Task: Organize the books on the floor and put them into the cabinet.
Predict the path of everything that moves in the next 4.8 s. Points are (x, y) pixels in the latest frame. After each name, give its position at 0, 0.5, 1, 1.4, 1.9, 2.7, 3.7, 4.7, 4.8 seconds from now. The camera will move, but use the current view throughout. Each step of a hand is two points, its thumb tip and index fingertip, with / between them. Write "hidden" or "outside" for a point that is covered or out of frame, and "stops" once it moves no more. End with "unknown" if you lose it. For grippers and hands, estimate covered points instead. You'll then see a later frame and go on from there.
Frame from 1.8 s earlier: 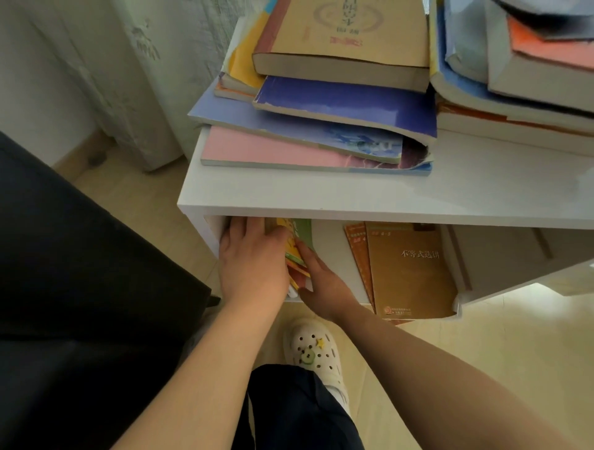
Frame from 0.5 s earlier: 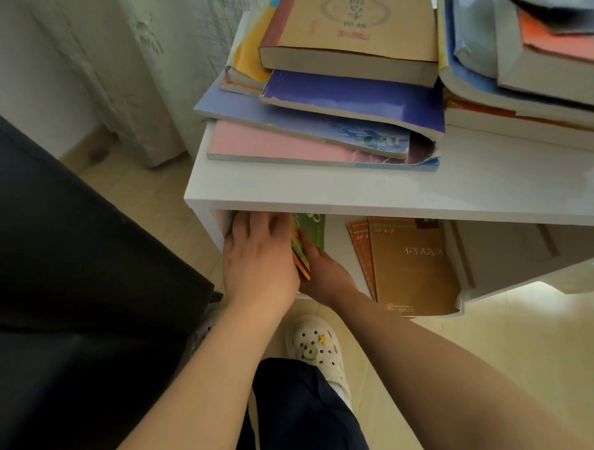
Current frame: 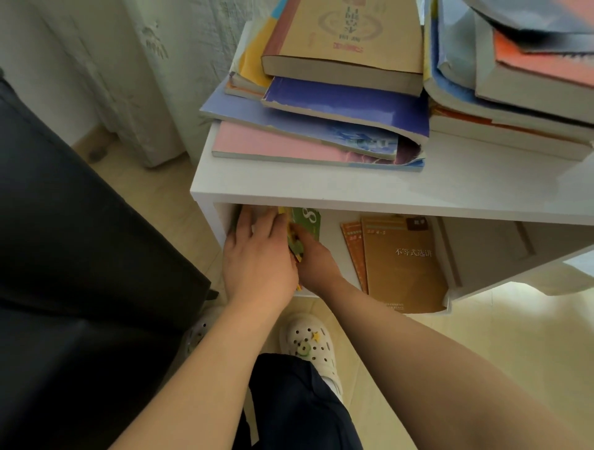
thick orange book: (543, 58) (543, 58) (543, 58) (543, 58) (543, 58) (543, 58) (543, 58) (529, 68) (531, 65)
dark gray paper book band: (543, 20) (543, 20) (543, 20) (543, 20) (543, 20) outside outside (488, 12) (467, 12)
green textbook numbered 8: (304, 232) (305, 229) (309, 233) (314, 245) (329, 271) hidden hidden hidden hidden
bunch of thin red and yellow books: (295, 257) (294, 250) (296, 254) (300, 273) (312, 299) hidden hidden hidden hidden
left hand: (288, 242)/(283, 201) (290, 247)/(287, 211) (294, 244)/(287, 216) (283, 252)/(283, 231) (309, 103)/(314, 87) (396, 53)/(378, 31) outside (421, 68)/(391, 14) (408, 74)/(386, 37)
right hand: (279, 252)/(290, 220) (295, 252)/(293, 216) (288, 262)/(297, 222) (313, 273)/(319, 234) (377, 125)/(356, 109) (480, 30)/outside (496, 4)/outside (573, 78)/outside (572, 72)/outside

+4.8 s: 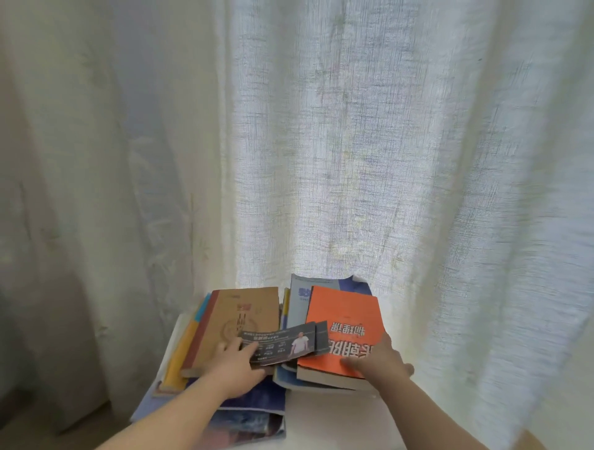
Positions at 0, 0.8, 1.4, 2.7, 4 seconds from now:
thick orange book: (343, 332) (336, 328) (326, 318) (317, 326) (324, 328)
dark gray paper book band: (283, 343) (242, 337) (233, 356) (251, 335) (241, 296)
left hand: (268, 366)/(258, 337) (288, 353)/(279, 325) (308, 293)/(316, 237) (259, 353)/(246, 307) (243, 300)/(238, 286)
right hand: (344, 359)/(372, 340) (357, 353)/(360, 345) (329, 288)/(330, 268) (326, 320)/(325, 316) (337, 318)/(333, 324)

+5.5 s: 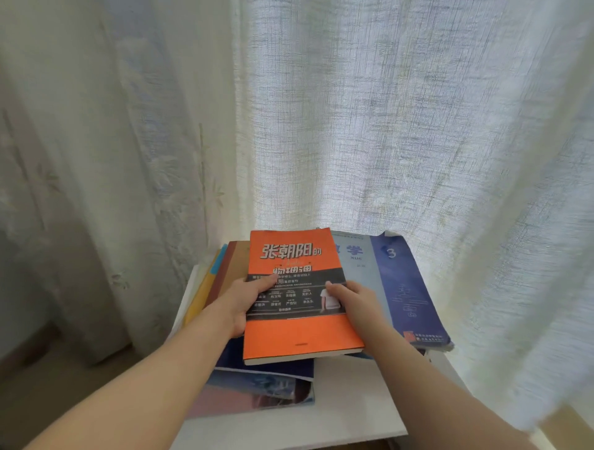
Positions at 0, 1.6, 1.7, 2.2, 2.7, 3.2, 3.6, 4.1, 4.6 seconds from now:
thick orange book: (297, 290) outside outside outside outside outside outside (298, 445) outside
dark gray paper book band: (297, 295) outside outside outside outside (292, 449) hidden hidden hidden
green textbook numbered 8: hidden (278, 432) (278, 432) (278, 432) (274, 439) (269, 446) outside (265, 448) hidden
left hand: (284, 279)/(279, 283) outside outside outside (250, 449)/outside (264, 431)/(260, 442) (252, 438)/outside outside outside
right hand: (325, 285)/(321, 293) outside outside outside (264, 435)/(271, 431) outside/(257, 436) outside/(280, 428) outside/(291, 434) outside/(255, 442)

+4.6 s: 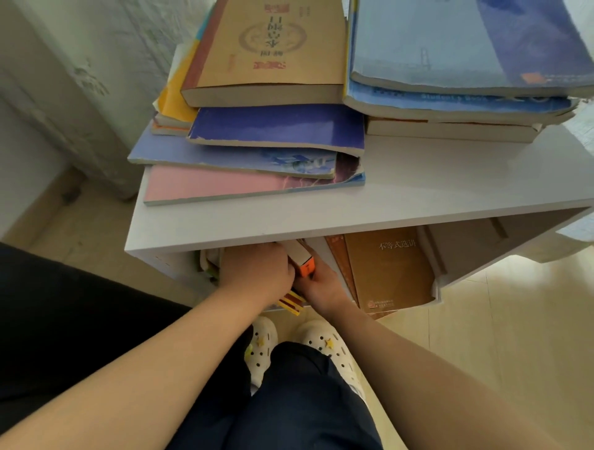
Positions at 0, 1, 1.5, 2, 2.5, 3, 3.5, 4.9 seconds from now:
thick orange book: (302, 261) (287, 265) (283, 269) (284, 264) (284, 268) (282, 273) (282, 273) hidden
dark gray paper book band: hidden (295, 249) (300, 251) (296, 249) (302, 268) (302, 268) (302, 268) hidden
bunch of thin red and yellow books: (291, 302) (284, 307) (274, 297) (276, 293) (279, 299) (263, 280) (263, 280) hidden
blue and yellow English 10 textbook: (455, 105) (455, 105) (455, 105) (455, 105) (455, 105) (455, 105) (455, 105) outside
gray and blue math 3 textbook: (464, 39) (464, 39) (464, 39) (464, 39) (464, 39) (464, 39) (464, 39) outside
left hand: (288, 251)/(278, 256) (284, 264)/(275, 237) (254, 270)/(263, 229) (252, 282)/(262, 245) (259, 305)/(267, 262) (247, 195)/(255, 180) (298, 42)/(305, 14) outside
right hand: (279, 274)/(288, 242) (265, 295)/(283, 251) (262, 304)/(288, 249) (265, 306)/(284, 248) (293, 327)/(306, 272) (324, 218)/(326, 187) (374, 43)/(386, 3) (389, 62)/(393, 38)

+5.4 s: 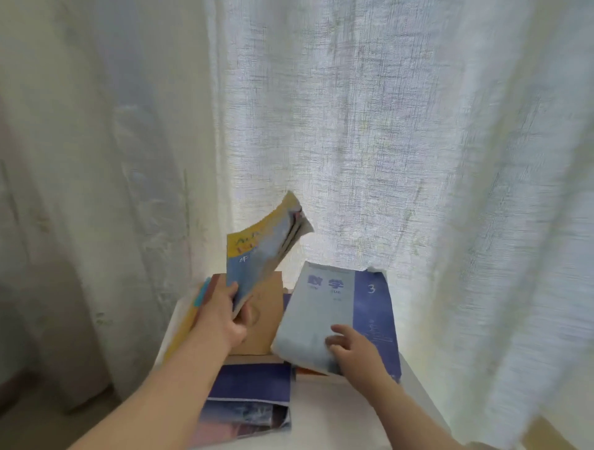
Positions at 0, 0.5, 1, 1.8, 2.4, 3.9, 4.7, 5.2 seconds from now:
blue and yellow English 10 textbook: (263, 251) (328, 312) (321, 316) (325, 311) stops
gray and blue math 3 textbook: (339, 315) (380, 305) (348, 373) (331, 387) stops
thick tan book with red spine: (255, 315) (255, 315) (255, 315) (234, 311) (248, 283) (239, 314) stops
dark blue paperback: (252, 382) (252, 382) (252, 382) (252, 382) (241, 348) (326, 374) outside outside
left hand: (239, 281)/(243, 282) (281, 320)/(282, 319) (285, 312)/(278, 310) (215, 333)/(224, 328) (222, 341)/(225, 343) (275, 356)/(282, 354) outside outside
right hand: (333, 344)/(328, 327) (374, 330)/(384, 334) (353, 335)/(363, 324) (204, 382)/(207, 325) (237, 302)/(250, 275) (360, 433)/(352, 390) outside outside

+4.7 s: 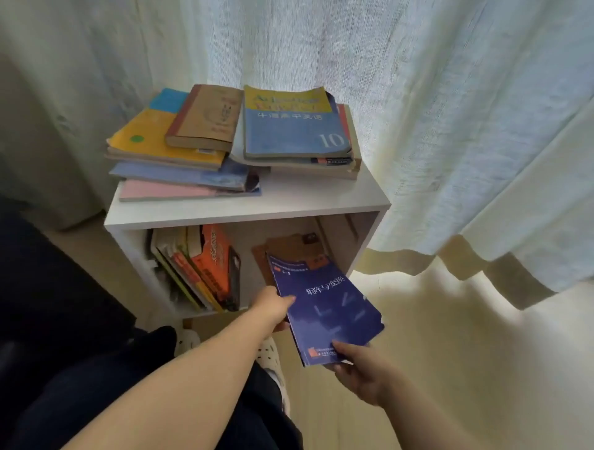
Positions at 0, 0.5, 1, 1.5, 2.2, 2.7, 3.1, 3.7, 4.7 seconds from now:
dark blue paperback: (322, 304) (308, 278) (299, 272) (291, 277) (291, 277) hidden hidden hidden hidden
yellow and teal English 9 textbook: (156, 130) (156, 130) (156, 130) (156, 130) (156, 130) (161, 135) (160, 136) (161, 124) (164, 109)
thin orange textbook: (158, 161) (158, 161) (158, 161) (158, 161) (158, 161) (158, 161) (158, 161) (158, 161) (133, 113)
left hand: (293, 294)/(291, 295) (284, 289)/(284, 280) (293, 281)/(291, 281) (254, 238)/(259, 245) (149, 125)/(160, 129) (147, 142)/(136, 145) (137, 136)/(136, 148) (139, 120)/(128, 126) (134, 118)/(134, 101)
right hand: (327, 346)/(327, 335) (303, 301)/(302, 293) (309, 293)/(310, 296) (279, 248)/(273, 249) (205, 134)/(205, 126) (176, 146)/(203, 132) (173, 141)/(202, 134) (169, 140)/(200, 134) (144, 123)/(161, 128)

